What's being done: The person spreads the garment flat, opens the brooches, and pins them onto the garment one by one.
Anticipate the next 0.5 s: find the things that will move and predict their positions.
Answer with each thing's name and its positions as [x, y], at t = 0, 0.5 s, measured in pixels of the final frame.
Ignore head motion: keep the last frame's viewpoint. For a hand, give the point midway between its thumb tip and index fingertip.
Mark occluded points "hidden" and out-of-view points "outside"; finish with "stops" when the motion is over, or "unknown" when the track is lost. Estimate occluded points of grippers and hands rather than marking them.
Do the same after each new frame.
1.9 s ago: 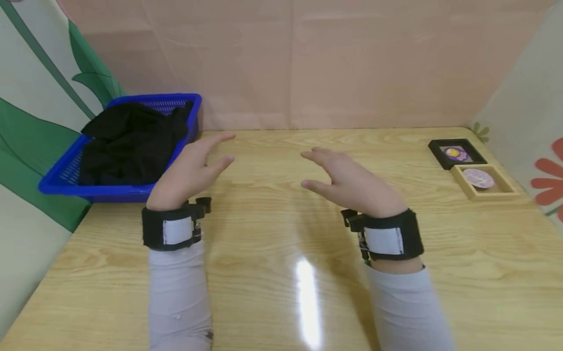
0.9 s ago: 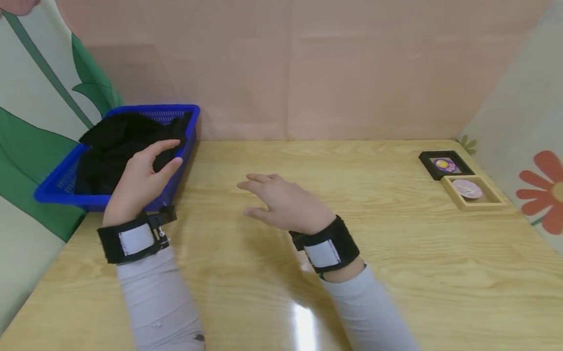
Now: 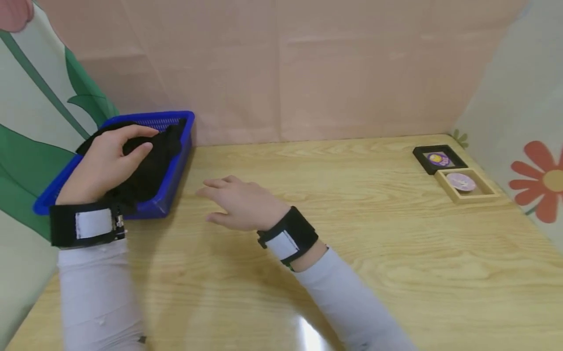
left hand: [170, 138] [147, 135]
right hand: [215, 206] [193, 203]

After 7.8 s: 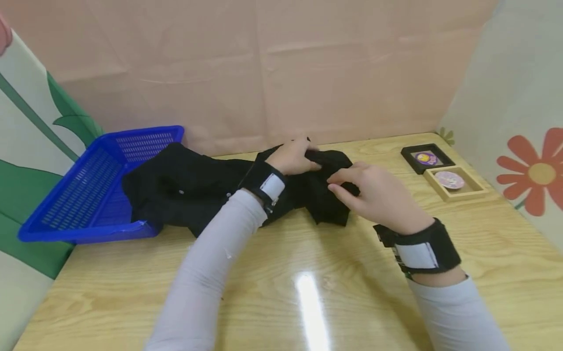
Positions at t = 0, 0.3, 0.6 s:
black button-up shirt: [236, 180] [272, 196] [256, 193]
left hand: [335, 159] [296, 162] [209, 155]
right hand: [344, 187] [351, 178] [360, 170]

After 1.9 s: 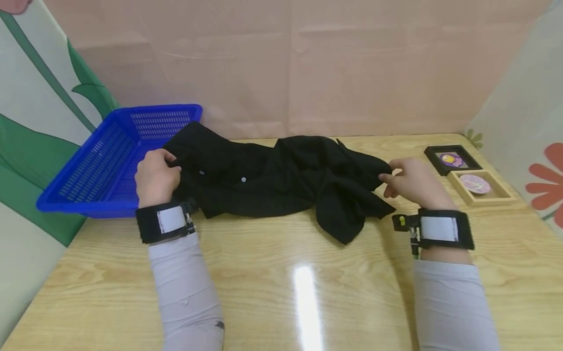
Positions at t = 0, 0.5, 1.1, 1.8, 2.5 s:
black button-up shirt: [274, 180] [283, 179] [301, 183] [325, 191] [322, 202]
left hand: [190, 162] [208, 138] [291, 159] [334, 181] [313, 171]
right hand: [397, 180] [404, 162] [429, 146] [419, 127] [443, 135]

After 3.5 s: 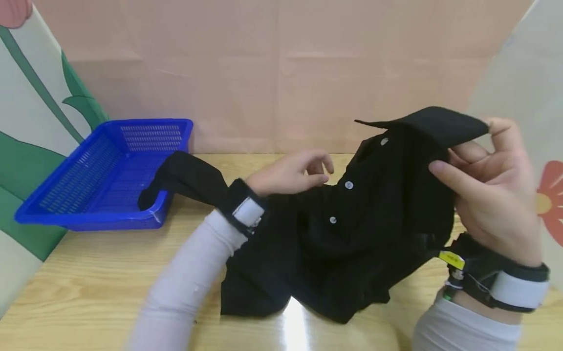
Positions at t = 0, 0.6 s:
right hand: [464, 149] [475, 157]

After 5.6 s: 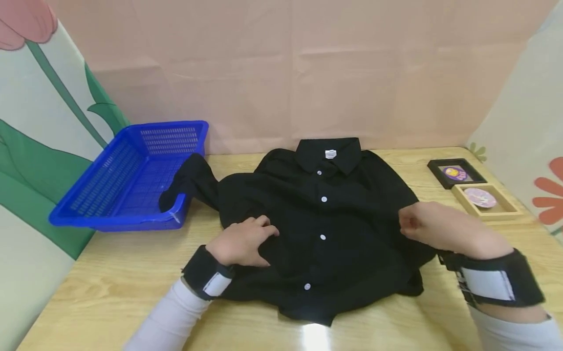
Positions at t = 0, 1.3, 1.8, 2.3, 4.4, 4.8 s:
black button-up shirt: [318, 229] [317, 237] [316, 239] [322, 239] stops
left hand: [289, 251] [295, 269] [296, 269] [294, 265] [295, 260] [300, 228]

